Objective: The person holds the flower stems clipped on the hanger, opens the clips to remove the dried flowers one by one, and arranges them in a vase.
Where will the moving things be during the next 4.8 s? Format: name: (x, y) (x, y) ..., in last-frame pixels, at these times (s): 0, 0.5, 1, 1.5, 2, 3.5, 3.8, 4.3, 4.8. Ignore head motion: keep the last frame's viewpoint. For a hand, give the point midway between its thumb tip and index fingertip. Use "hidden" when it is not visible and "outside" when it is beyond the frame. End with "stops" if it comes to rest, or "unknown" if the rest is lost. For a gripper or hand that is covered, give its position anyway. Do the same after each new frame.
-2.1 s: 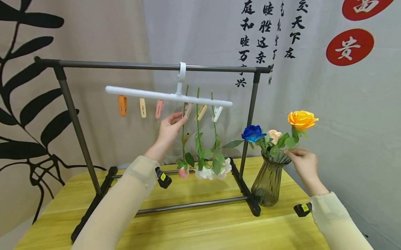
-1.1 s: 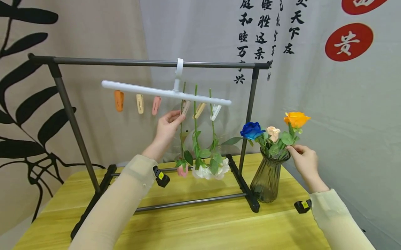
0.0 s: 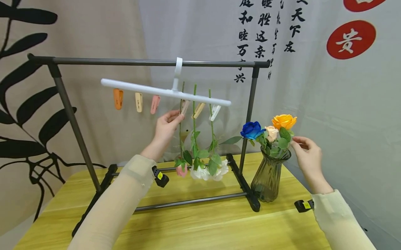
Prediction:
pink rose: (182, 169) (182, 170) (185, 171) (186, 171) (188, 173) (181, 189) (181, 195) (178, 195) (173, 198)
left hand: (179, 113) (179, 113) (180, 113) (180, 113) (181, 114) (179, 137) (178, 143) (175, 141) (175, 141)
right hand: (289, 139) (247, 126) (195, 115) (185, 107) (182, 103) (180, 101) (181, 100) (178, 110) (181, 132)

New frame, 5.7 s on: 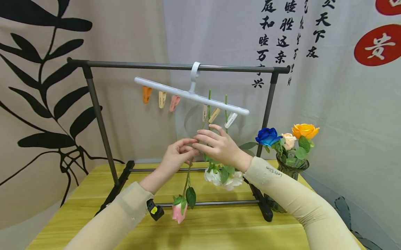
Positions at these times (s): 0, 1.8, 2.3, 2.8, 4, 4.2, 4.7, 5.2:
pink rose: (179, 210) (192, 138) (311, 37) (331, 50) (340, 100) (327, 100) (303, 113) (328, 121)
right hand: (192, 146) (238, 115) (277, 110) (292, 123) (297, 156) (294, 157) (294, 158) (299, 161)

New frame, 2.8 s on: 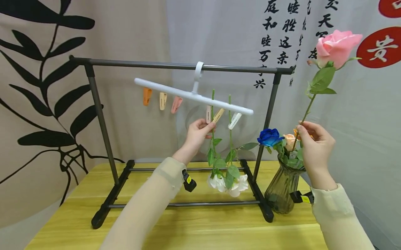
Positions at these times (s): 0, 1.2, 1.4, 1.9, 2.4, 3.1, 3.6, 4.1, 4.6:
pink rose: (336, 51) (343, 102) (330, 101) (306, 114) (331, 122) (321, 143) stops
right hand: (295, 124) (299, 157) (296, 158) (296, 159) (301, 162) (309, 163) (273, 147) (224, 124) (218, 114)

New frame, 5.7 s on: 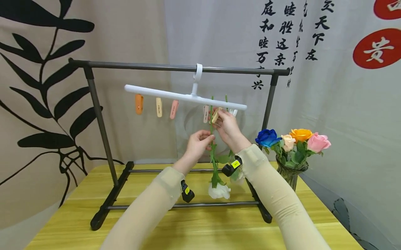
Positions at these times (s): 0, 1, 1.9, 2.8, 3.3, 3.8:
white rose: (219, 191) (212, 202) (201, 222) (192, 227) (185, 202) (216, 86)
left hand: (210, 136) (203, 149) (206, 151) (199, 144) (212, 135) (226, 128)
right hand: (212, 109) (216, 124) (206, 145) (214, 146) (234, 120) (250, 111)

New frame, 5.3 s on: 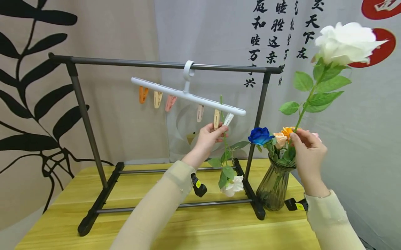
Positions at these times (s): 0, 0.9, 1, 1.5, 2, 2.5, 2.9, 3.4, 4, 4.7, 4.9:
white rose: (346, 46) (291, 102) (289, 104) (275, 109) (249, 125) (247, 121) (280, 117) (281, 126) (265, 124) (278, 133) (277, 136)
cream rose with pink center: (233, 185) (232, 186) (232, 186) (230, 187) (228, 188) (227, 189) (226, 189) stops
right hand: (287, 131) (278, 159) (277, 158) (274, 161) (270, 164) (271, 162) (276, 160) (278, 159) (267, 145) (274, 155) (273, 160)

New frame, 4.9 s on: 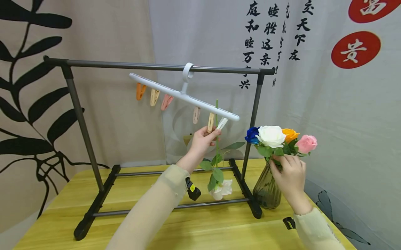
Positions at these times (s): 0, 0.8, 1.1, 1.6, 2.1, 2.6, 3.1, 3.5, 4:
cream rose with pink center: (221, 190) (220, 191) (221, 190) (233, 189) (232, 192) (231, 195) (229, 198) (225, 205) (219, 198)
left hand: (215, 129) (214, 130) (215, 130) (219, 134) (225, 136) (226, 138) (223, 151) (219, 157) (208, 149)
right hand: (268, 159) (268, 161) (239, 151) (225, 117) (228, 111) (227, 112) (227, 111) (226, 112) (219, 130)

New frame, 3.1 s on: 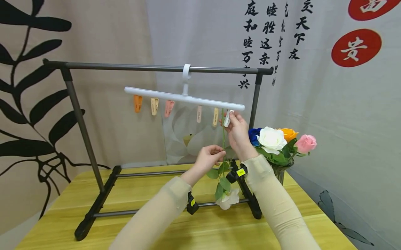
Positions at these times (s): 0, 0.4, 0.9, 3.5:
cream rose with pink center: (228, 199) (223, 206) (217, 198) (231, 80)
left hand: (222, 152) (217, 157) (207, 149) unknown
right hand: (226, 111) (224, 112) (217, 131) (222, 120)

